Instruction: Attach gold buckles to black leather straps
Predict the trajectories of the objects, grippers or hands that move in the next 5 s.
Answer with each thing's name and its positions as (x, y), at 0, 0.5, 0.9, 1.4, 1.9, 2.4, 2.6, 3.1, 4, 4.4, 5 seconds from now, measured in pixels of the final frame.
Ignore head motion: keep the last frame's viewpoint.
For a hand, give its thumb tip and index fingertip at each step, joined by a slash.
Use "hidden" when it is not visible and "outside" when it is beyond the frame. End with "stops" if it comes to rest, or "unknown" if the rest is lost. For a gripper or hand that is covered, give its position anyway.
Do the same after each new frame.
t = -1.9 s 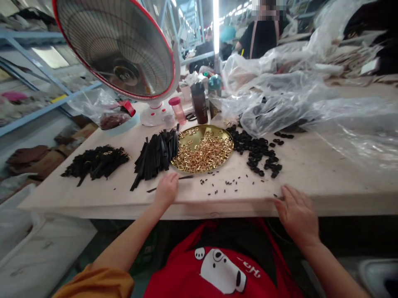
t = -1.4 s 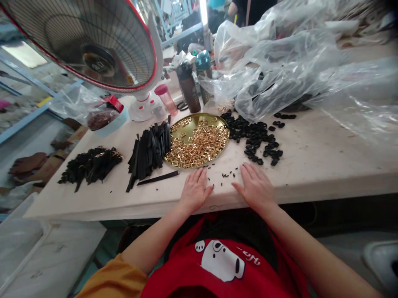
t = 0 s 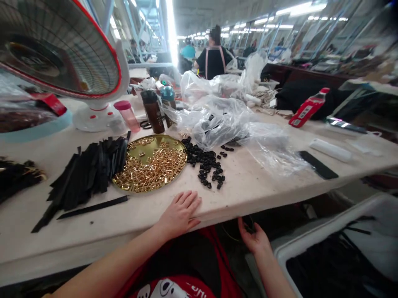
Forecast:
black leather strap: (93, 208) (93, 208) (109, 210) (132, 214) (157, 225) (157, 256) (161, 262) (156, 252) (157, 236) (164, 226) (168, 228)
small black keeper loop: hidden hidden hidden hidden hidden hidden hidden hidden (207, 190) (185, 207) (172, 226)
left hand: (201, 222)/(202, 201) (177, 236)/(184, 221) unknown
right hand: (246, 227)/(246, 220) (255, 215)/(259, 207) (175, 203)/(170, 198) (161, 206)/(160, 206) (174, 238)/(181, 255) (192, 220)/(193, 216) (189, 218)/(193, 210) (208, 193)/(212, 186) (205, 194)/(205, 188) (185, 209)/(186, 202) (172, 231)/(174, 223)

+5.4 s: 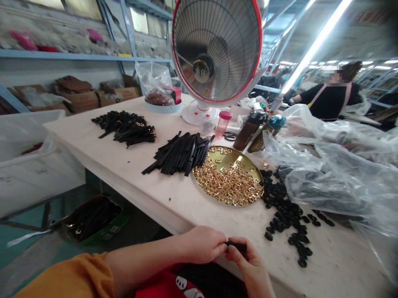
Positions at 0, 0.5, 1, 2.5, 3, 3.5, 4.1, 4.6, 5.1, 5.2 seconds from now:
black leather strap: (229, 243) (209, 190) (212, 175) (180, 141) (200, 147) (197, 148) (203, 146) (175, 142) (208, 158) (211, 159)
left hand: (224, 248)/(224, 254) (211, 193)/(214, 193) (218, 174)/(221, 174) (192, 145)/(188, 142) (202, 151)/(199, 147) (194, 150)/(192, 146) (202, 149)/(199, 146) (184, 145)/(182, 142) (213, 162)/(210, 158) (213, 164)/(211, 160)
right hand: (232, 248)/(232, 243) (232, 203)/(232, 198) (230, 198)/(232, 191) (232, 197)/(234, 191) unknown

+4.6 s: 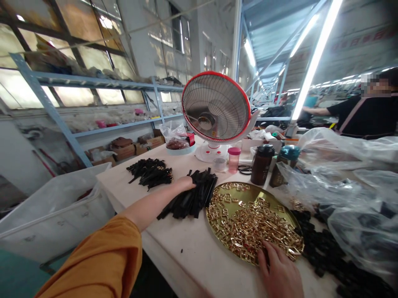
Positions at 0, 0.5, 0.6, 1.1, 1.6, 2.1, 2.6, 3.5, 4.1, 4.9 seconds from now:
black leather strap: (190, 181) (225, 196) (228, 197) (258, 226) (231, 191) (243, 191) (245, 217) outside outside outside
left hand: (198, 184)/(196, 180) (230, 200)/(228, 195) (231, 203)/(228, 198) (257, 230)/(258, 223) (239, 195)/(237, 190) (251, 193)/(253, 189) unknown
right hand: (261, 251)/(263, 242) (259, 251)/(263, 241) (257, 250)/(263, 240) (253, 252)/(265, 239) (259, 251)/(267, 240) (260, 251)/(265, 242) (264, 249)/(265, 240) outside outside outside

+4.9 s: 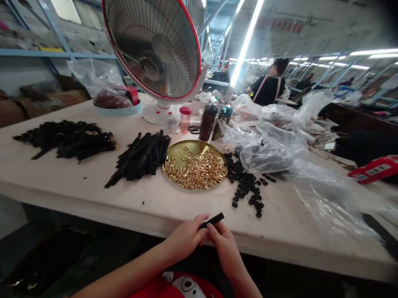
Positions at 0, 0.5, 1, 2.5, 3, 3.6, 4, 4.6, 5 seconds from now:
black leather strap: (203, 226) (190, 221) (186, 212) (188, 221) (192, 216) (194, 222) (195, 225) stops
gold buckle: hidden hidden (218, 177) (206, 219) (206, 215) (214, 213) (209, 217) (204, 218) (200, 222)
left hand: (206, 229)/(209, 220) (198, 208)/(198, 215) (195, 197)/(196, 203) (200, 219)/(200, 221) (203, 218)/(200, 221) (200, 224)/(202, 231) (200, 226)/(199, 233) (202, 227)/(201, 232) (203, 226)/(200, 230)
right hand: (208, 224)/(205, 225) (238, 198)/(237, 197) (218, 177)/(218, 176) (205, 224)/(206, 216) (208, 223)/(206, 220) (216, 214)/(217, 211) (211, 219)/(212, 214) (206, 222)/(206, 219) (204, 228)/(202, 224)

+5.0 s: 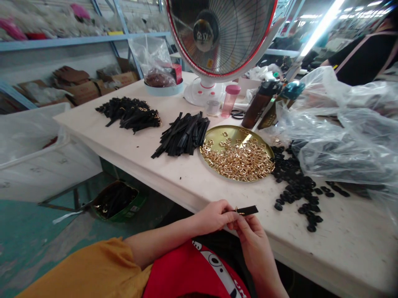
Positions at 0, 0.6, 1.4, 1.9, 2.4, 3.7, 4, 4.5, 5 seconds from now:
black leather strap: (231, 213) (232, 213) (236, 218) (234, 213) (236, 210) (238, 217) stops
gold buckle: (236, 210) (237, 213) (239, 217) (236, 211) (237, 208) (238, 213) (241, 214) (238, 218) (242, 218)
small black keeper loop: hidden hidden hidden hidden (280, 205) (248, 218) (252, 215) (244, 221) (243, 226)
left hand: (240, 215)/(234, 218) (240, 216)/(233, 216) (237, 224)/(235, 224) (246, 219)/(233, 217) (243, 211)/(242, 214) (240, 219)/(239, 223) (239, 220)/(247, 213) (236, 220)/(239, 213) (240, 220)/(236, 216)
right hand: (240, 218)/(238, 213) (241, 217)/(238, 213) (242, 219)/(238, 225) (242, 216)/(242, 218) (279, 206)/(279, 207) (250, 218)/(248, 213) (252, 215)/(249, 212) (254, 220)/(246, 218) (245, 226)/(239, 216)

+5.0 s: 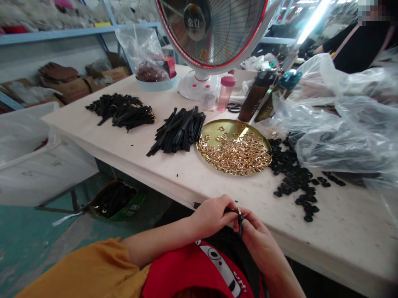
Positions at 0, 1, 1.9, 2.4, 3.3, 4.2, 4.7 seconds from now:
black leather strap: (235, 212) (238, 221) (239, 244) stops
gold buckle: (239, 212) (258, 219) (252, 233) (250, 238) (254, 238) (253, 239) (251, 236)
left hand: (237, 215)/(233, 210) (242, 233)/(240, 226) (234, 231)/(235, 233) (232, 229)/(235, 233) (232, 240)/(224, 245) (232, 241)/(222, 247) (231, 236)/(221, 245)
right hand: (243, 220)/(237, 210) (249, 216)/(253, 217) (238, 224)/(239, 225) (236, 228)/(236, 229) (239, 229)/(238, 230) (241, 231)/(235, 222) (239, 230)/(238, 233)

